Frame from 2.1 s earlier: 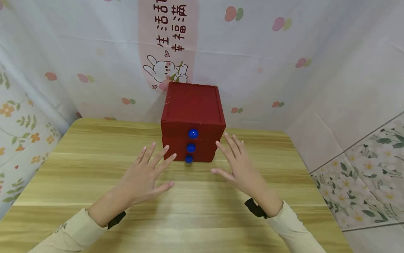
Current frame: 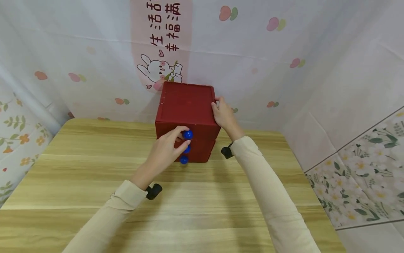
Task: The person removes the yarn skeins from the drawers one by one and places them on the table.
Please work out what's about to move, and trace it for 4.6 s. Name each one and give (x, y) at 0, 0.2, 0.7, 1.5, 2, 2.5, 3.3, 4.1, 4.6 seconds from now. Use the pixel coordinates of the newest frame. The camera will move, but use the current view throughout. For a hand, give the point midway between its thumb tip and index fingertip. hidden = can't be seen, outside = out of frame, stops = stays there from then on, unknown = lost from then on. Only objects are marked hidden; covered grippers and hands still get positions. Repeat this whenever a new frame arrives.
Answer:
red top drawer with blue knob: (188, 132) (188, 132) (188, 134) (188, 141) (187, 145) (187, 149) stops
left hand: (191, 137) (192, 136) (194, 138) (193, 151) (193, 159) (193, 167) (191, 177) (178, 146) (176, 135)

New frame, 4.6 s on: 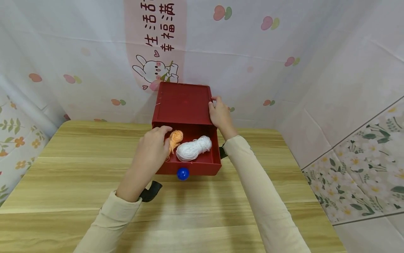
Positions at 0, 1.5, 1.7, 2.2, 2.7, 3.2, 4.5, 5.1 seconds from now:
orange yarn skein: (174, 141) (179, 139) (179, 135) (140, 133) (129, 154) (135, 163) stops
left hand: (173, 135) (179, 143) (179, 137) (139, 135) (126, 159) (134, 171) (140, 170) (135, 152)

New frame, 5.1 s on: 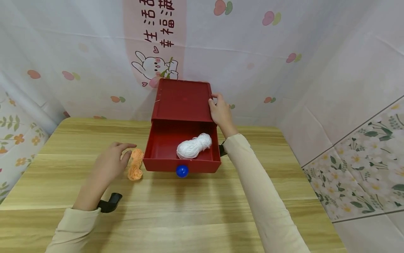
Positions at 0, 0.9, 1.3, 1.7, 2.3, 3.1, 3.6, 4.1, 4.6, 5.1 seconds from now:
white yarn skein: (194, 146) (194, 146) (194, 146) (197, 144) (197, 144) (175, 125) (125, 138) (117, 157) (121, 161) (121, 164)
left hand: (135, 150) (184, 140) (193, 143) (199, 145) (197, 146) (178, 123) (125, 138) (119, 154) (123, 163) (119, 167)

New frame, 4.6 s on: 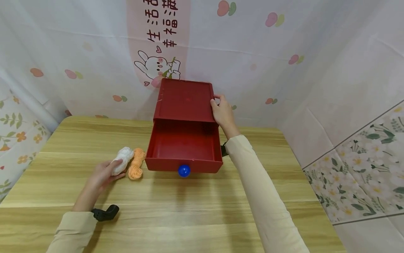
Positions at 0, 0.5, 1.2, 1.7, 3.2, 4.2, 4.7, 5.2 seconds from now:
red top drawer with blue knob: (184, 148) (184, 148) (184, 148) (184, 148) (185, 148) (186, 141) (186, 132) (186, 129)
left hand: (124, 162) (121, 166) (122, 163) (122, 163) (188, 173) (188, 151) (189, 136) (189, 132)

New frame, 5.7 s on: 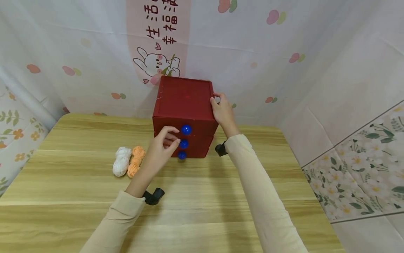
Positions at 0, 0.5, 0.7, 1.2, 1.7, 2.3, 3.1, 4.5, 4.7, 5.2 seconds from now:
red middle drawer with blue knob: (184, 143) (184, 143) (184, 143) (184, 144) (184, 145) (183, 150) (183, 156) (182, 162) stops
left hand: (182, 137) (186, 146) (187, 145) (187, 146) (187, 152) (187, 160) (186, 175) (185, 188) (184, 186) (185, 167)

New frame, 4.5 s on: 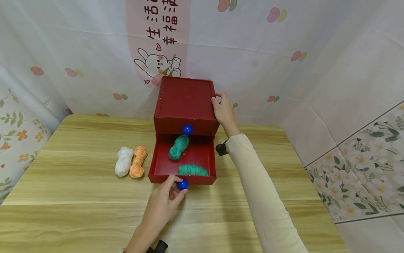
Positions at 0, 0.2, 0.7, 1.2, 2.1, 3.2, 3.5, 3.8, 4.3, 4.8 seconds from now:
green yarn skein: (193, 171) (193, 171) (193, 171) (193, 171) (196, 170) (154, 146) (127, 146) (111, 149) (106, 160) (110, 163)
left hand: (187, 188) (185, 186) (187, 167) (195, 165) (194, 170) (151, 145) (123, 146) (106, 150) (103, 161) (106, 164)

